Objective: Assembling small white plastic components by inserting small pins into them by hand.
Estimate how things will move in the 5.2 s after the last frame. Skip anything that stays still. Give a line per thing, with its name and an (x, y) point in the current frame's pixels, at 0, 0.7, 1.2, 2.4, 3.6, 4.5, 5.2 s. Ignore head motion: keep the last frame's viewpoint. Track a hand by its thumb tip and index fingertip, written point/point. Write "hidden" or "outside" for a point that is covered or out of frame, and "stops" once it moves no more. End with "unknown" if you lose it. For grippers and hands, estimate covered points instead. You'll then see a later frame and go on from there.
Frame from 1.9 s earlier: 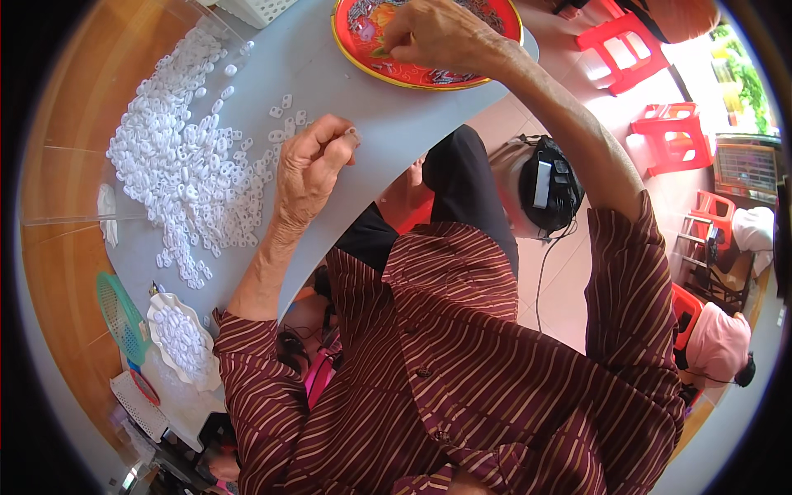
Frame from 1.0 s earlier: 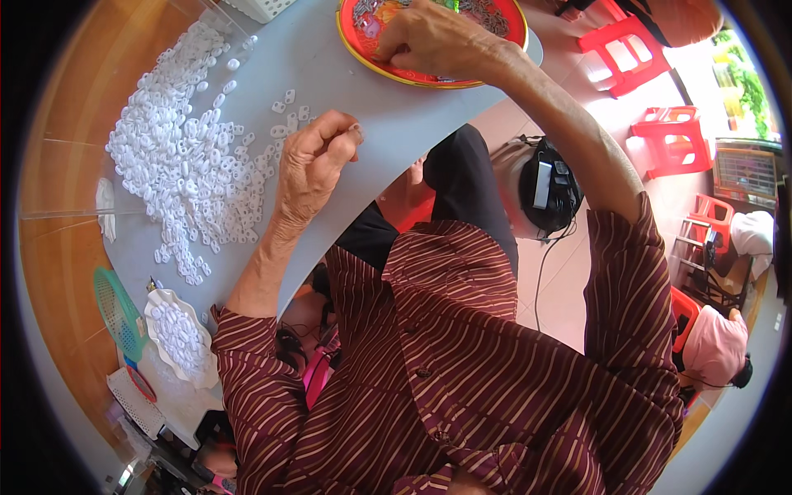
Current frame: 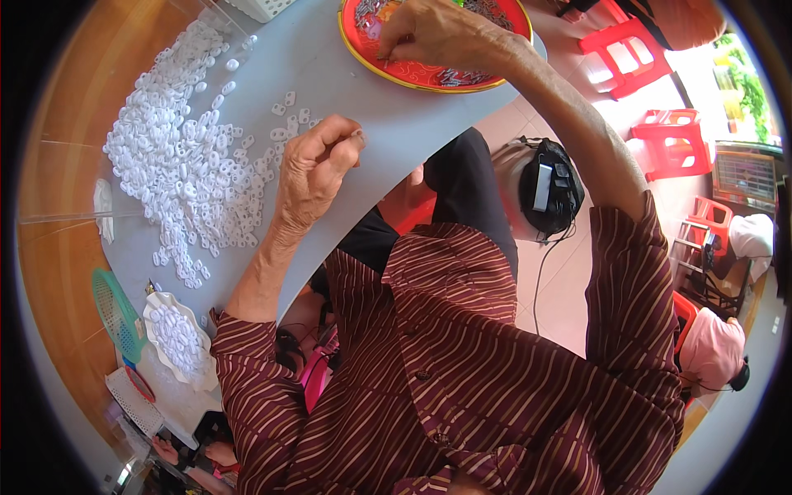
small white plastic base piece: (360, 132) (353, 126) (325, 129) (332, 125) (330, 114) (328, 118) (326, 121)
small metal pin: hidden (375, 53) (327, 115) (329, 118) hidden hidden hidden
white oval plastic cover: hidden hidden hidden hidden hidden (292, 115) (318, 116)
left hand: (358, 138)/(358, 140) (348, 133)/(354, 138) (319, 130)/(331, 139) (327, 128)/(334, 127) (286, 109)/(297, 107) (281, 118)/(294, 121) (310, 116)/(322, 106)
right hand: (396, 46)/(388, 43) (394, 38)/(393, 37) (334, 107)/(329, 112) (328, 115)/(337, 117) (337, 109)/(337, 113) (334, 128)/(325, 116) (335, 123)/(325, 111)

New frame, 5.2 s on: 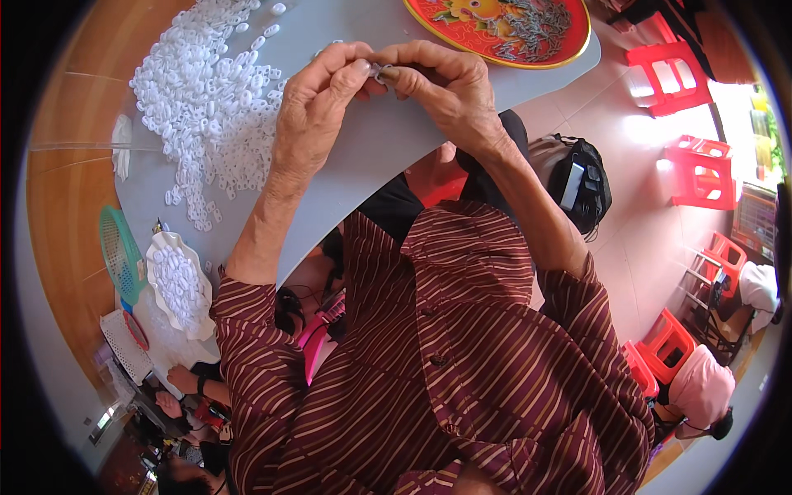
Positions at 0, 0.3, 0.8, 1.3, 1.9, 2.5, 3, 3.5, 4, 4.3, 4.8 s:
white oval plastic cover: (370, 66) (369, 61) (369, 57) (378, 61) (376, 66) (380, 79) (383, 83) (388, 66) hidden hidden hidden
left hand: (362, 63)/(375, 56) (355, 60)/(362, 51) (357, 61)/(362, 45) (363, 63)/(368, 52) (361, 64)/(359, 73) (361, 72)/(354, 84) (365, 78)/(362, 90) (370, 64)/(368, 77) (354, 64)/(367, 97) (372, 62)/(383, 97) (386, 60)/(394, 94)
right hand: (388, 75)/(378, 61) (391, 75)/(385, 48) (392, 74)/(387, 46) (392, 73)/(385, 46) (376, 96)/(376, 55) (378, 99)/(383, 74) (380, 98)/(387, 80) (391, 77)/(387, 60) outside outside (243, 57)/(232, 54)

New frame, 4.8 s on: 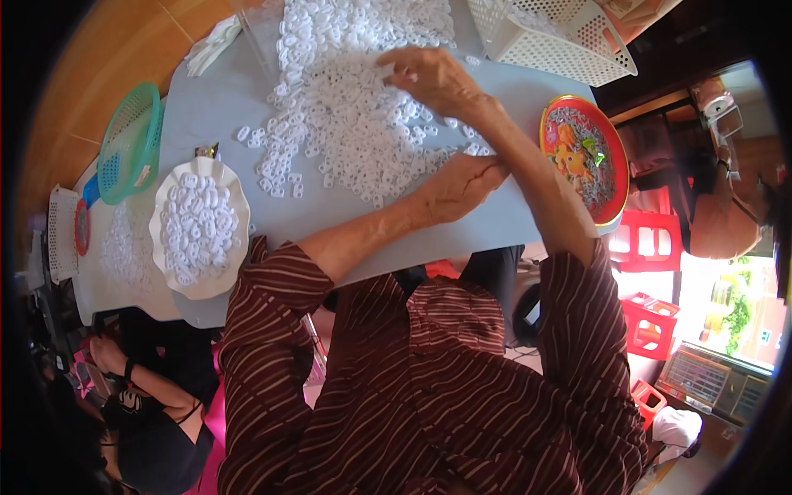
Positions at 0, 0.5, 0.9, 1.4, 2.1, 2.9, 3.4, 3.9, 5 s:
small white plastic base piece: hidden hidden hidden hidden hidden (488, 157) (468, 130) (472, 133) (488, 167)
left hand: (506, 168)/(489, 189) (502, 178)/(486, 188) (497, 206)/(487, 202) (490, 217)/(486, 211) (489, 215)/(484, 209) (490, 156)/(483, 158) (469, 126)/(466, 137) (474, 130)/(469, 136) (483, 167)/(481, 174)
right hand: (392, 75)/(384, 65) (422, 85)/(418, 81) (435, 118)/(428, 109) (475, 141)/(470, 132) (476, 141)/(475, 135) (502, 152)/(494, 143) (507, 126)/(501, 117) (492, 134)/(490, 132) (506, 161)/(499, 157)

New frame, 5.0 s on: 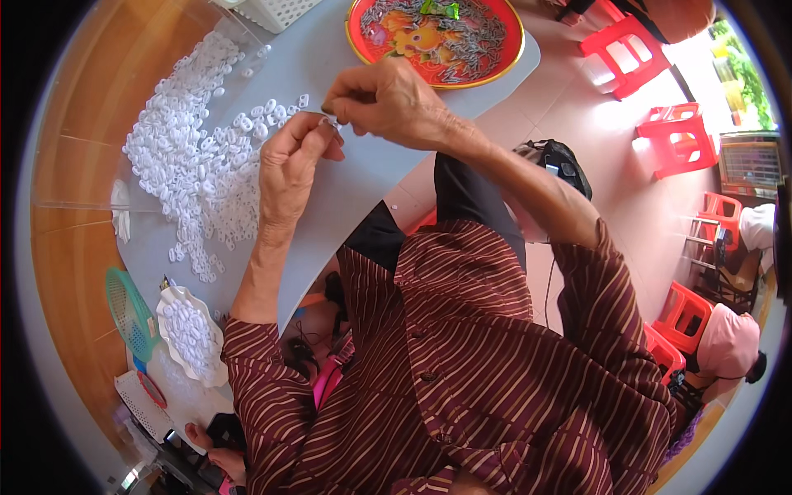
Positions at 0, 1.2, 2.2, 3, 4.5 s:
small white plastic base piece: (332, 121) (355, 139) (359, 137) (333, 126) (338, 126)
small metal pin: hidden hidden (387, 53) (336, 117) (337, 119)
left hand: (324, 126)/(336, 131) (354, 141)/(357, 149) (358, 141)/(360, 146) (323, 126)/(339, 134) (331, 131)/(338, 136)
right hand: (340, 102)/(336, 103) (393, 53)/(395, 49) (402, 50)/(401, 48) (345, 113)/(343, 114) (344, 116)/(341, 115)

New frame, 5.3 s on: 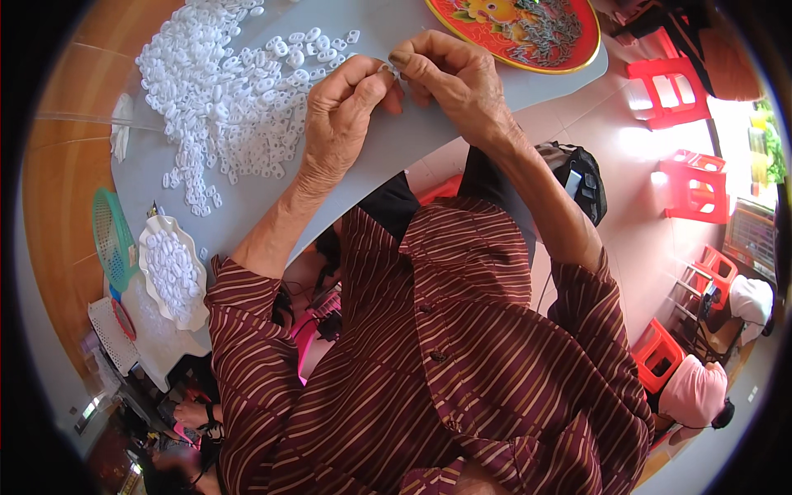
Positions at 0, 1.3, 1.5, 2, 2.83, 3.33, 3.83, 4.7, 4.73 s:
white oval plastic cover: hidden (328, 54) (344, 37) (387, 66) (387, 54) (386, 50) (385, 49) (392, 61) (391, 62)
left hand: (386, 74)/(395, 85) (321, 61)/(323, 49) (348, 51)/(341, 45) (374, 60)/(378, 71) (369, 52)/(383, 68) (371, 53)/(383, 71) (372, 53)/(381, 78) (372, 61)/(376, 73) (371, 60)/(376, 74)
right hand: (400, 58)/(398, 67) (404, 65)/(402, 67) (405, 64)/(400, 64) (411, 60)/(401, 61) (398, 76)/(400, 59) (400, 77)/(403, 52) (407, 73)/(403, 44) (399, 78)/(399, 51) (397, 80)/(398, 52)

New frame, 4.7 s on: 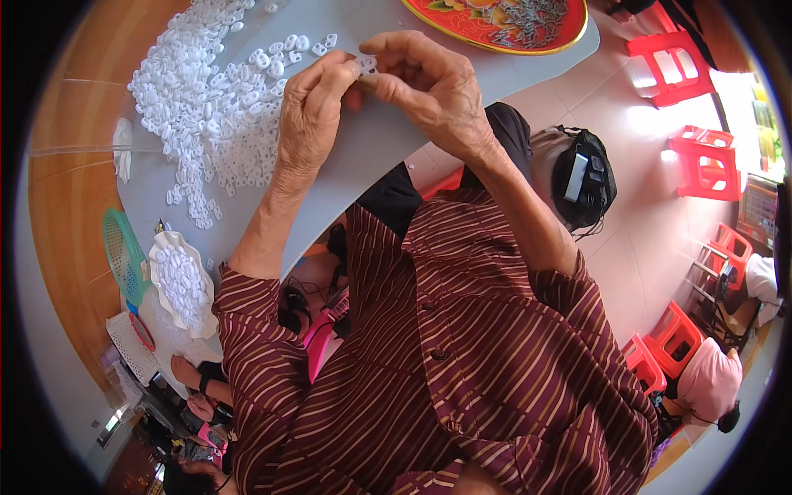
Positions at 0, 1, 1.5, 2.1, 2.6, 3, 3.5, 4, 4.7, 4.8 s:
white oval plastic cover: (366, 63) (374, 77) (371, 69) hidden hidden hidden hidden hidden hidden hidden
small metal pin: hidden hidden hidden hidden hidden hidden hidden (359, 75) (370, 54) (375, 44)
small white plastic base piece: hidden hidden hidden hidden hidden hidden hidden (332, 40) (347, 35) (364, 56)
left hand: (346, 64)/(355, 76) (356, 77)/(354, 90) (353, 65)/(358, 80) (371, 72)/(376, 103) (371, 71)/(372, 98) (372, 77)/(373, 98) (378, 77)/(378, 93) (322, 36)/(326, 28) (340, 42)/(338, 39) (355, 60)/(351, 56)
right hand: (373, 81)/(372, 52) (372, 92)/(376, 75) (374, 83)/(369, 63) unknown

